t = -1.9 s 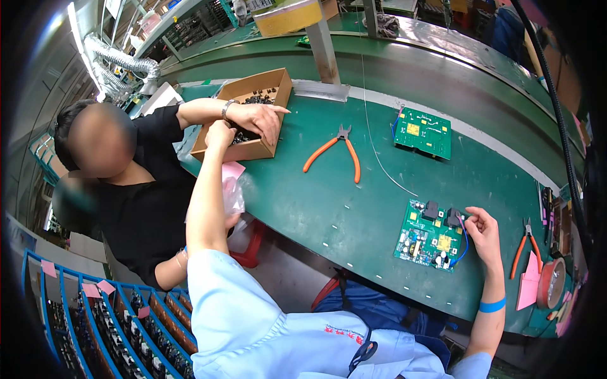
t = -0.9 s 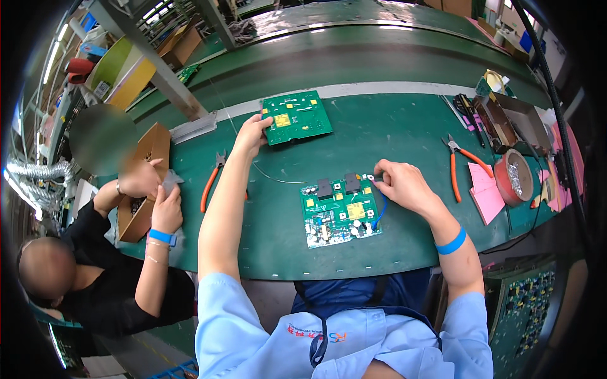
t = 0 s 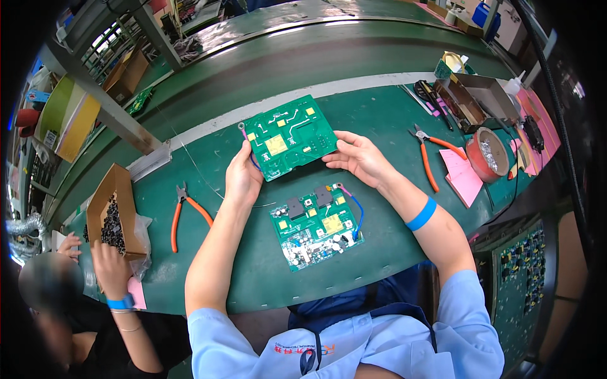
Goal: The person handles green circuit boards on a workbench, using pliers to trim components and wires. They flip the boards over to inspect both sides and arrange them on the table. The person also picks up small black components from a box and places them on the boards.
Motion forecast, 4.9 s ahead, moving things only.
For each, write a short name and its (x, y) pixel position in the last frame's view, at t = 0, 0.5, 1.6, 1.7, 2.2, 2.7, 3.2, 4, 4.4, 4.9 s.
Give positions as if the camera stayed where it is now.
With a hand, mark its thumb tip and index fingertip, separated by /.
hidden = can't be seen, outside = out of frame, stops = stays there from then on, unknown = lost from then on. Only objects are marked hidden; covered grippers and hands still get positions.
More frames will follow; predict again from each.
green circuit board with blue wire: (288, 136) (289, 141) (272, 129) (270, 131) (270, 126) (267, 125) stops
orange-handled cutting pliers: (431, 148) (431, 148) (431, 148) (431, 148) (437, 139) (437, 130) (364, 112) (322, 140) stops
left hand: (246, 140)/(262, 132) (251, 149)/(266, 143) (265, 143)/(270, 128) (264, 144)/(269, 128) (267, 136)/(271, 123) (273, 141)/(275, 124) (264, 141)/(270, 127) (274, 148)/(272, 134) stops
right hand: (339, 140)/(327, 135) (337, 145)/(325, 139) (422, 157)/(437, 129) (422, 160)/(431, 129) (443, 156)/(442, 126) (448, 140)/(445, 122) (371, 136)/(364, 104) (347, 151)/(337, 126) (351, 158)/(339, 130) (351, 155)/(340, 134)

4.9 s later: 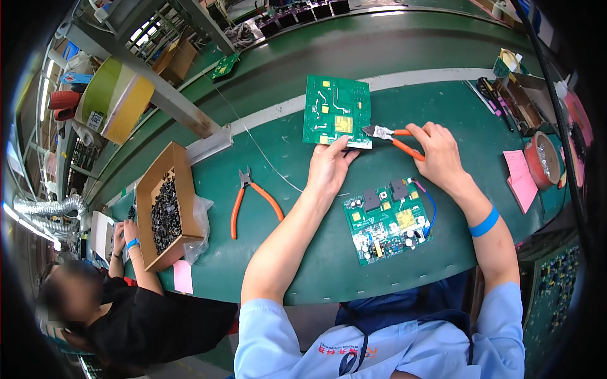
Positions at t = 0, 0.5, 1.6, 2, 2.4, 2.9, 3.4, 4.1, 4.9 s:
green circuit board with blue wire: (338, 112) (338, 112) (329, 113) (346, 116) (350, 119) (354, 125) (356, 126) (356, 127) (361, 129)
orange-handled cutting pliers: (395, 136) (398, 133) (411, 117) (455, 112) (462, 115) stops
left hand: (346, 138)/(344, 122) (347, 137)/(343, 123) (339, 137)/(335, 123) (329, 130)/(334, 119) (325, 128)/(334, 119) (328, 130)/(340, 122) (332, 132)/(343, 123) (336, 135)/(345, 127) (337, 139)/(348, 131)
right hand: (421, 149)/(412, 128) (415, 157)/(412, 129) (417, 141)/(422, 112) (453, 130)/(467, 108) (448, 117)/(448, 106) (434, 126)/(430, 121) (425, 136)/(421, 133) (422, 138)/(420, 132) (420, 136)/(417, 129)

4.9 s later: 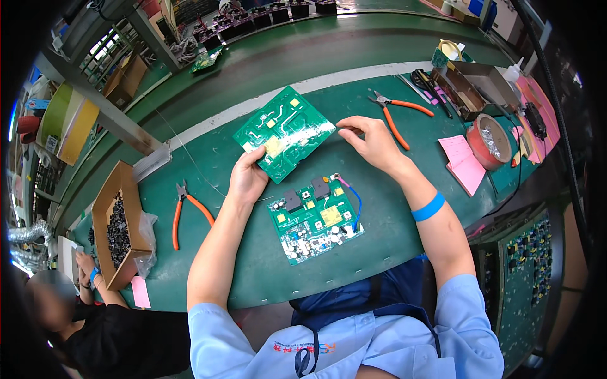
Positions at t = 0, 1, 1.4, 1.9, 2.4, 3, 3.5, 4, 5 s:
green circuit board with blue wire: (285, 133) (294, 140) (292, 141) (293, 141) (292, 141) (292, 140) (280, 120) (297, 142) (291, 145)
left hand: (260, 145)/(272, 136) (242, 134)/(275, 127) (242, 134)/(275, 126) (247, 135)/(275, 129) (266, 143)/(281, 138) (272, 144)/(282, 137) (266, 156)/(270, 144) (241, 153)/(242, 138) (252, 155)/(262, 147)
right hand: (343, 133)/(341, 126) (340, 135)/(336, 130) (340, 136)/(336, 130) (338, 137)/(336, 132) (338, 138)/(335, 132) (339, 137)/(336, 130) (347, 114)/(334, 125) (333, 131)/(319, 133) (332, 136)/(318, 136)

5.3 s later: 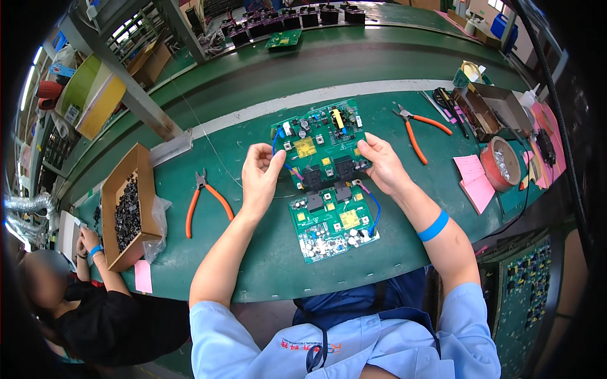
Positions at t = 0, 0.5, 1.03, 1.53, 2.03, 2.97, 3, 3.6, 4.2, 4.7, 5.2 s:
green circuit board with blue wire: (321, 144) (321, 146) (329, 219) (334, 221) stops
green circuit board with blue wire: (284, 39) (284, 39) (284, 39) (284, 39) (284, 39) (334, 32) (334, 33) (353, 78) (317, 111) (323, 116) (327, 121)
left hand: (280, 151)/(280, 150) (276, 148)/(277, 162) (285, 217)/(281, 220) (265, 209)/(260, 206) (311, 60)/(309, 62) (289, 47)/(285, 43) (288, 49)/(285, 44) (282, 109)/(271, 100) (293, 134)/(298, 124) (304, 147)/(302, 130) (303, 144)/(311, 136)
right hand: (358, 141)/(346, 141) (358, 141)/(346, 142) (364, 215)/(371, 224) (395, 189)/(398, 187) (379, 172)/(381, 145) (382, 174)/(380, 152) (381, 175)/(380, 152) (392, 146)/(395, 124) (362, 128)/(354, 122) stops

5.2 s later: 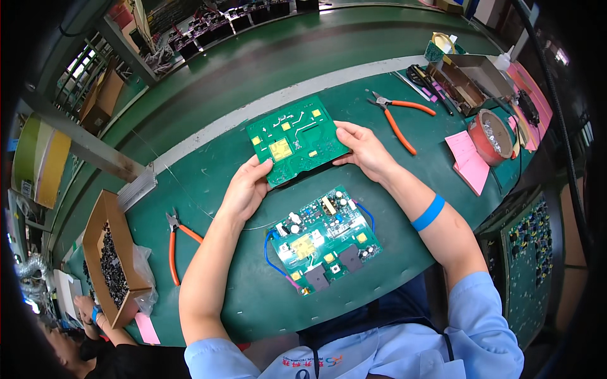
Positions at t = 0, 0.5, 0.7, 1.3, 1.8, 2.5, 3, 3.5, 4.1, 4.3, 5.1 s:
green circuit board with blue wire: (298, 140) (297, 141) (296, 140) (297, 140) (296, 140) (295, 148) (254, 133) (249, 130) (248, 134) (251, 134) (258, 134)
orange-handled cutting pliers: (392, 108) (392, 108) (392, 108) (392, 108) (392, 108) (392, 108) (392, 105) (386, 108) (376, 98) (363, 116) (315, 152)
left hand: (273, 159)/(281, 147) (273, 160)/(281, 148) (273, 162)/(280, 148) (274, 162)/(279, 145) (257, 148)/(279, 144) (271, 161)/(284, 155) (250, 151)/(258, 141) (248, 152)/(256, 140) (252, 153)/(261, 145) (252, 153)/(261, 146) (265, 155)/(270, 148)
right hand: (338, 128)/(325, 124) (340, 127)/(326, 125) (341, 128)/(327, 126) (341, 130)/(327, 127) (340, 128)/(327, 126) (339, 127)/(327, 126) (387, 129)/(407, 97) (392, 119)/(404, 108) (370, 118)/(366, 107) (360, 140)/(354, 112) (344, 154)/(332, 139)

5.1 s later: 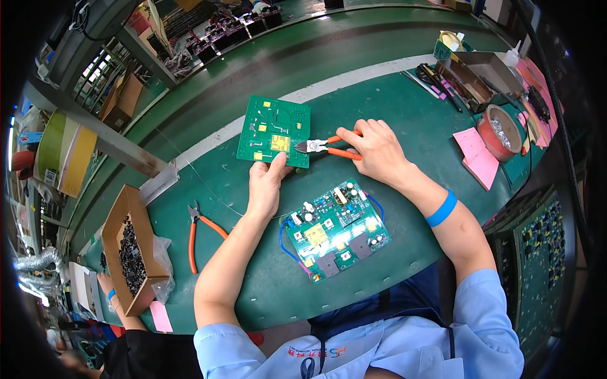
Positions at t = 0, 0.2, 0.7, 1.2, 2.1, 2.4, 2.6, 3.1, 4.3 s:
green circuit board with blue wire: (275, 131) (275, 133) (280, 129) (287, 124) (314, 133) (305, 138) (321, 145) (310, 133) (301, 114)
orange-handled cutting pliers: (328, 147) (326, 150) (407, 104) stops
left hand: (282, 151)/(287, 144) (282, 152)/(288, 144) (275, 153)/(281, 143) (279, 157)/(282, 146) (280, 146)/(271, 129) (270, 144)/(273, 141) (280, 152)/(293, 156) (292, 160)/(301, 150) (295, 159)/(295, 143)
right hand: (356, 150)/(344, 135) (351, 159)/(342, 138) (394, 116)/(405, 94) (372, 119)/(371, 112) (357, 126)/(341, 118) (355, 131)/(339, 121) (360, 123)/(347, 112) (331, 188)/(325, 139) (325, 161)/(318, 135)

